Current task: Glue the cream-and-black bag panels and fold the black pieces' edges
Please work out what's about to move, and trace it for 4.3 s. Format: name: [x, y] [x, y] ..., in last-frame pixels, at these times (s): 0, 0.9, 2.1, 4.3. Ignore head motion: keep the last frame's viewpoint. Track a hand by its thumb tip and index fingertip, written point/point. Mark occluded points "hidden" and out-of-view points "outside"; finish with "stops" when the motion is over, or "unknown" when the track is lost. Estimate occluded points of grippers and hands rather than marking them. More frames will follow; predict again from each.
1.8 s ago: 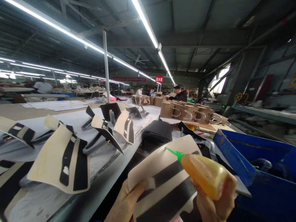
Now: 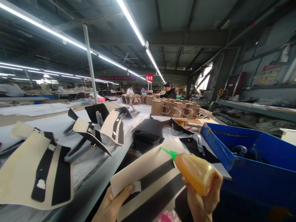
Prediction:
amber glue bottle with green nozzle: [194, 171] [220, 165] [192, 142] [223, 138]
cream bag panel with black stripes: hidden [152, 181] [179, 136] [179, 136]
cream bag panel with black stripes: [200, 150] [200, 150] [200, 150] [201, 139]
right hand: [184, 172]/[203, 165] [222, 163]/[216, 158] [196, 140]/[192, 138] [228, 136]/[218, 133]

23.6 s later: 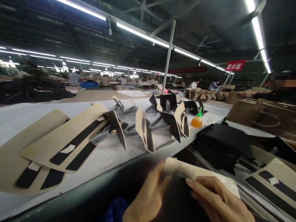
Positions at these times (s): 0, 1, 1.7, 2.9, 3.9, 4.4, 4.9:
black lining piece: [180, 202] [196, 215] [187, 213] [194, 213] [199, 216] [192, 206] [196, 215]
cream bag panel with wrapped handle: [199, 172] [185, 171] [180, 175] [189, 184] [191, 192] [193, 182] [188, 196]
left hand: [172, 174]/[172, 159] [185, 186]/[189, 169] [175, 178]/[180, 182] [165, 187]/[171, 185] [175, 201]/[191, 190] [162, 185]/[173, 179] unknown
right hand: [198, 189]/[186, 180] [203, 190]/[190, 182] [196, 190]/[190, 177] [215, 185]/[217, 183] [212, 184]/[203, 173] [223, 186]/[221, 181] [224, 191]/[216, 185]

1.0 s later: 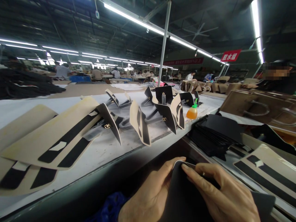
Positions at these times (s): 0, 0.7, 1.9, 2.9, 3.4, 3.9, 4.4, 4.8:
black lining piece: [190, 200] [181, 199] [188, 199] [192, 202] [186, 192] [189, 200] [199, 203] [188, 185]
cream bag panel with wrapped handle: [179, 161] [175, 164] [183, 173] [185, 180] [187, 170] [182, 183] [188, 188] [221, 169]
left hand: [180, 175]/[184, 159] [170, 168]/[175, 171] [160, 177]/[165, 174] [170, 189]/[185, 178] [157, 175]/[167, 169] unknown
right hand: [196, 178]/[184, 170] [190, 177]/[184, 166] [208, 172]/[211, 169] [205, 170]/[197, 162] [215, 172]/[214, 167] [216, 176]/[209, 171] [212, 173]/[203, 174] [244, 202]/[248, 197]

